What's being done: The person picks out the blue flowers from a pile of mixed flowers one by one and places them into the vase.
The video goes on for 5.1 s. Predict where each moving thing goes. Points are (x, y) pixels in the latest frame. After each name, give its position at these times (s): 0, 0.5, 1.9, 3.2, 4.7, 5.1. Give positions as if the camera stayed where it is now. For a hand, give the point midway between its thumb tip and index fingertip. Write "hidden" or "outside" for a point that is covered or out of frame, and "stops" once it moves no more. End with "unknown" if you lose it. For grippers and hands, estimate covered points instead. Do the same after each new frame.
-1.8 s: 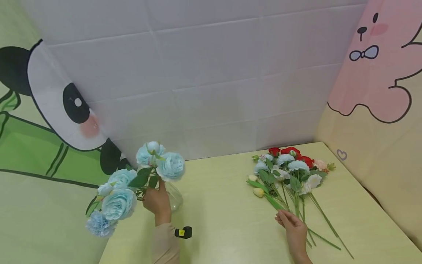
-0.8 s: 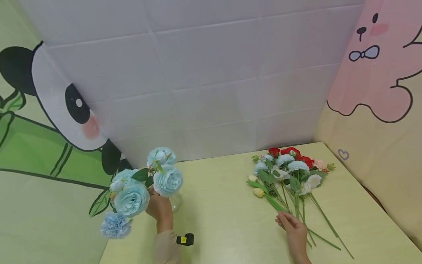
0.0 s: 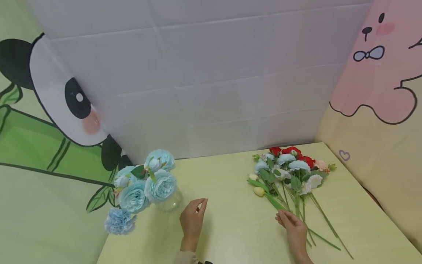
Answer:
light blue peony stem: (295, 175) (295, 175) (295, 176) (299, 159) (274, 154) (271, 157)
left hand: (200, 199) (203, 203) (196, 230) (195, 231) (201, 222) (206, 217)
right hand: (273, 209) (275, 209) (290, 209) (293, 202) (271, 197) (267, 201)

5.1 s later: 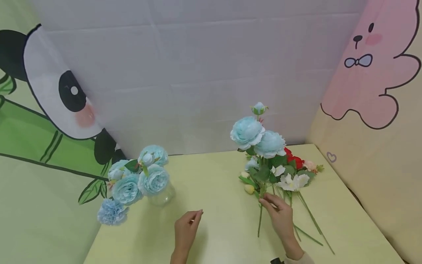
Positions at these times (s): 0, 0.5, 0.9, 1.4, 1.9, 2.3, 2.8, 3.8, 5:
light blue peony stem: (261, 156) (254, 160) (242, 162) (229, 164) (221, 168) (213, 170) (213, 172) (215, 175) (203, 178)
left hand: (197, 212) (214, 205) (219, 199) (221, 193) (215, 185) (210, 184) (209, 186) (212, 189) (205, 186)
right hand: (255, 198) (247, 202) (237, 202) (229, 203) (223, 206) (217, 210) (215, 212) (217, 211) (253, 198)

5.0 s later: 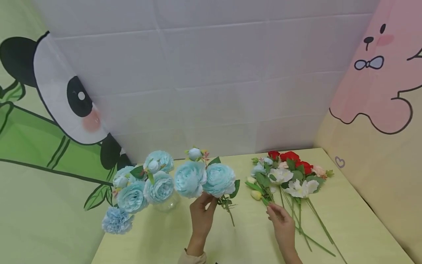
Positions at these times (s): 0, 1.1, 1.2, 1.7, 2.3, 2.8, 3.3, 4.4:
light blue peony stem: (210, 184) (210, 190) (212, 193) (220, 203) (233, 213) (238, 214) (239, 214) (228, 206)
left hand: (211, 193) (197, 195) (197, 193) (201, 194) (212, 200) (215, 199) (216, 200) (202, 194)

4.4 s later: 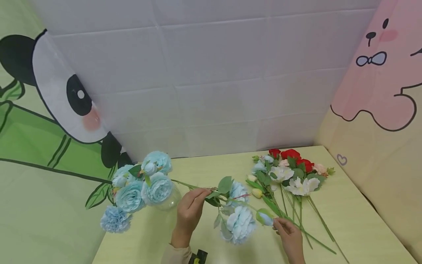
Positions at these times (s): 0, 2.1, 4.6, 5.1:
light blue peony stem: (229, 205) (173, 201) (155, 184) (149, 179)
left hand: (203, 192) (163, 195) (141, 177) unknown

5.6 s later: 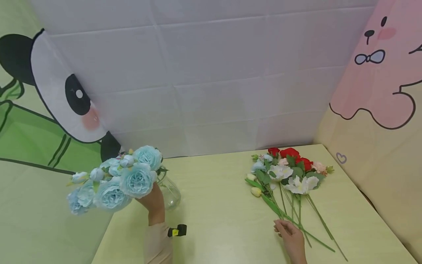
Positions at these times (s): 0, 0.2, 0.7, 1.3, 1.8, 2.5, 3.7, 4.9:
light blue peony stem: (142, 173) (140, 172) (144, 171) (149, 174) (151, 174) stops
right hand: (269, 219) (269, 219) (268, 218) (268, 219) (269, 220) (268, 220) (272, 205) (276, 215)

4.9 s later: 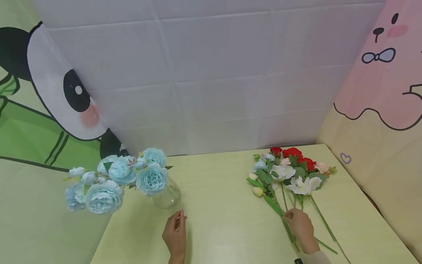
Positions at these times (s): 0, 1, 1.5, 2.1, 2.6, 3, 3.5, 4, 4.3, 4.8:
light blue peony stem with green bud: (265, 168) (265, 168) (265, 167) (268, 160) (275, 151) (278, 145) (279, 143) (277, 147) (270, 149) (255, 152)
left hand: (177, 212) (178, 213) (178, 214) (178, 215) (177, 216) (178, 216) (179, 216) (178, 215) (180, 211) (188, 197)
right hand: (278, 216) (278, 220) (277, 219) (277, 214) (277, 206) (275, 204) (272, 204) (269, 207) (262, 207) (251, 210)

